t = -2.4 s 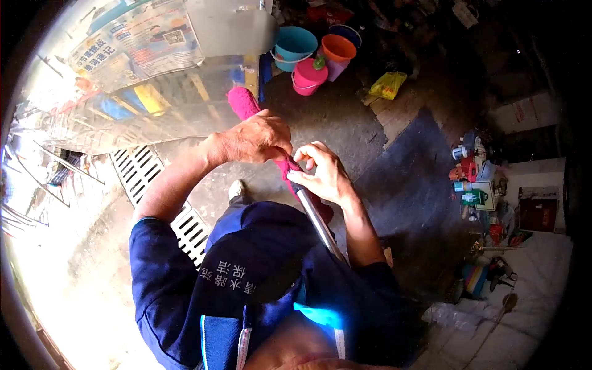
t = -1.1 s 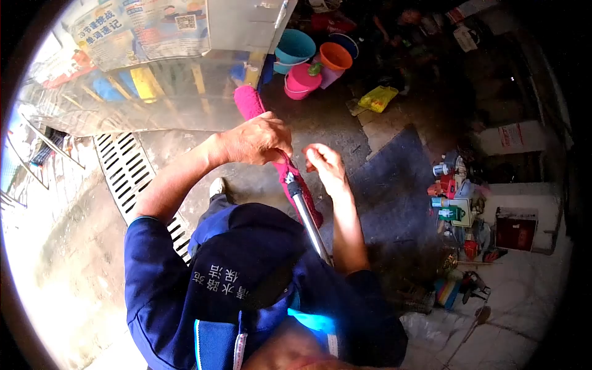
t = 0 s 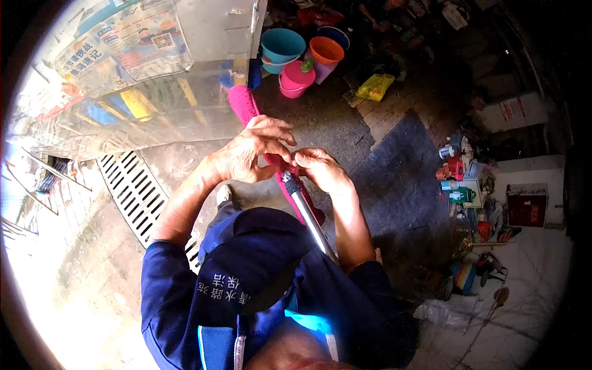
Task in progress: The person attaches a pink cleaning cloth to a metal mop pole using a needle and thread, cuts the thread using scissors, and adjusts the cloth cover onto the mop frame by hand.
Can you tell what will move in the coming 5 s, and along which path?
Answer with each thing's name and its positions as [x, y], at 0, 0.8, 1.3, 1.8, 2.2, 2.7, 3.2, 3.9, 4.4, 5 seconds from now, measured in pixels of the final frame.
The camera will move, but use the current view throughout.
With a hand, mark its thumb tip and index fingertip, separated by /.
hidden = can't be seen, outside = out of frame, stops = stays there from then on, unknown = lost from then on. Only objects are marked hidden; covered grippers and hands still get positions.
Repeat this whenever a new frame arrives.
metal mop pole with pink cloth cover: [288, 179] [283, 180] [283, 180] [283, 180] [282, 181] [278, 186] [280, 183] [279, 183] [270, 153] [268, 154]
left hand: [276, 166]/[290, 162] [268, 171]/[267, 164] [261, 171]/[258, 169] [262, 172]/[255, 171] [262, 173]/[257, 167] [259, 175]/[258, 171] [245, 182]/[245, 177] [236, 197]/[237, 194] [234, 180]/[237, 177] [249, 184]/[254, 172]
right hand: [298, 156]/[289, 163] [284, 159]/[284, 161] [283, 159]/[284, 165] [282, 159]/[280, 164] [280, 160]/[280, 166] [267, 175]/[277, 161] [272, 168]/[278, 160] [273, 170]/[278, 161] [263, 174]/[263, 166] [262, 176]/[268, 171]

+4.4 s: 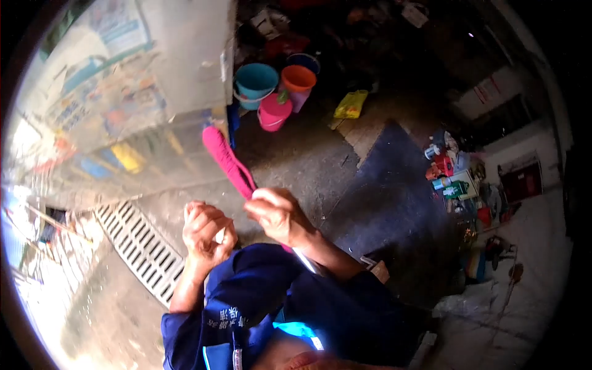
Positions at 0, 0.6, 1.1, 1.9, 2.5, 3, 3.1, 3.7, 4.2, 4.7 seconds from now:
metal mop pole with pink cloth cover: [255, 196] [254, 197] [235, 191] [245, 206] [252, 221] [255, 219] stops
left hand: [228, 225]/[229, 222] [241, 227]/[244, 215] [247, 220]/[256, 207] [244, 213]/[253, 206] [237, 217]/[246, 200] [244, 217]/[248, 208] [246, 215]/[252, 207] [236, 218]/[236, 218] [242, 221]/[244, 222] [237, 210]/[241, 212]
right hand: [253, 215]/[251, 208] [252, 218]/[256, 213] [248, 218]/[246, 215] [259, 213]/[253, 215] [269, 193]/[260, 197] [264, 206]/[257, 208] [264, 199]/[255, 201] [253, 203]/[252, 199] [248, 205]/[245, 202] [251, 202]/[251, 198]

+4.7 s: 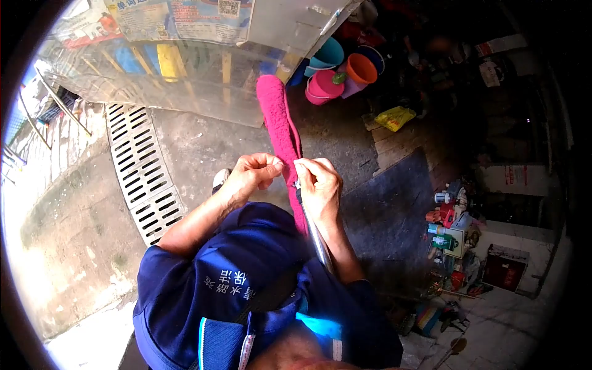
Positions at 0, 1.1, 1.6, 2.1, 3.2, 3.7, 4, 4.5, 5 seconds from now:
sewing needle with thread: hidden [281, 171] [288, 165] [296, 169] [299, 171] [294, 171] stops
right hand: [301, 165]/[301, 161] [287, 180]/[292, 172] [302, 172]/[304, 170] [308, 176]/[309, 174] [316, 176]/[314, 177] [299, 178]/[304, 177] [299, 181]/[301, 179] [303, 174]/[304, 173] [304, 171]/[305, 170]

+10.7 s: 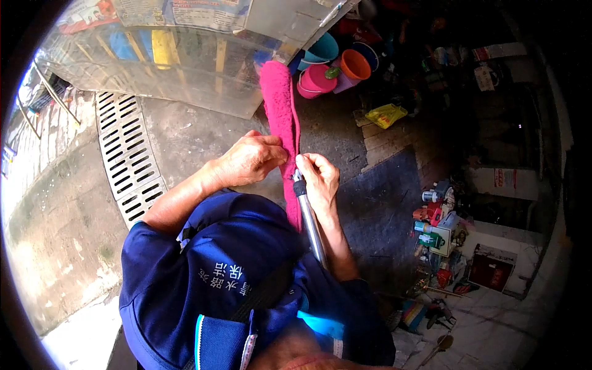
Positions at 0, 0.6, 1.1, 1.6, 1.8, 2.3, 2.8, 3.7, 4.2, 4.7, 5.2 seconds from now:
sewing needle with thread: hidden hidden hidden hidden hidden hidden [294, 162] hidden hidden hidden [307, 164]
left hand: [279, 164]/[282, 162] [283, 170]/[283, 167] [284, 171]/[285, 166] [283, 169]/[284, 167] [280, 170]/[281, 165] [280, 166]/[279, 164] [275, 166]/[274, 164] [278, 167]/[284, 163] [283, 169]/[285, 164] [290, 171]/[290, 167] [303, 163]/[299, 170]
right hand: [299, 156]/[297, 160] [301, 159]/[300, 162] [301, 160]/[301, 163] [306, 164]/[306, 166] [307, 163]/[305, 164] [304, 160]/[305, 160] [304, 160]/[304, 161] [301, 160]/[302, 162] [303, 164]/[307, 167] [302, 173]/[305, 175] [303, 173]/[307, 174]

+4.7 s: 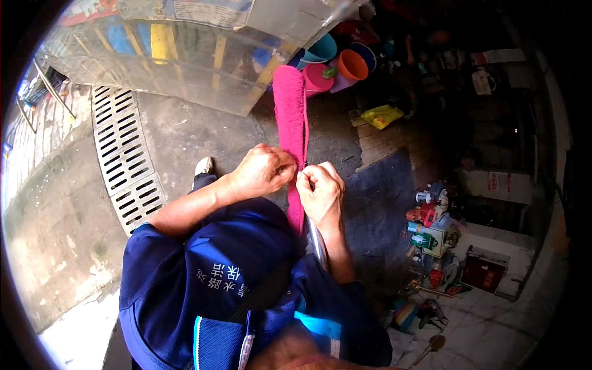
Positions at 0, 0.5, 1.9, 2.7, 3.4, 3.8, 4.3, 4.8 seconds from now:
metal mop pole with pink cloth cover: [298, 183] [302, 181] [306, 189] [314, 186] stops
sewing needle with thread: hidden [308, 165] hidden hidden [321, 172] [322, 171] hidden hidden
left hand: [291, 172]/[291, 168] [304, 164]/[299, 171] [304, 171]/[316, 169] [308, 172]/[319, 170] stops
right hand: [303, 174]/[306, 176] [304, 174]/[308, 175] [316, 175]/[316, 177] [320, 172]/[319, 174] [328, 173]/[327, 174] [329, 175]/[324, 173] [333, 169]/[334, 172] [360, 168]/[359, 170]

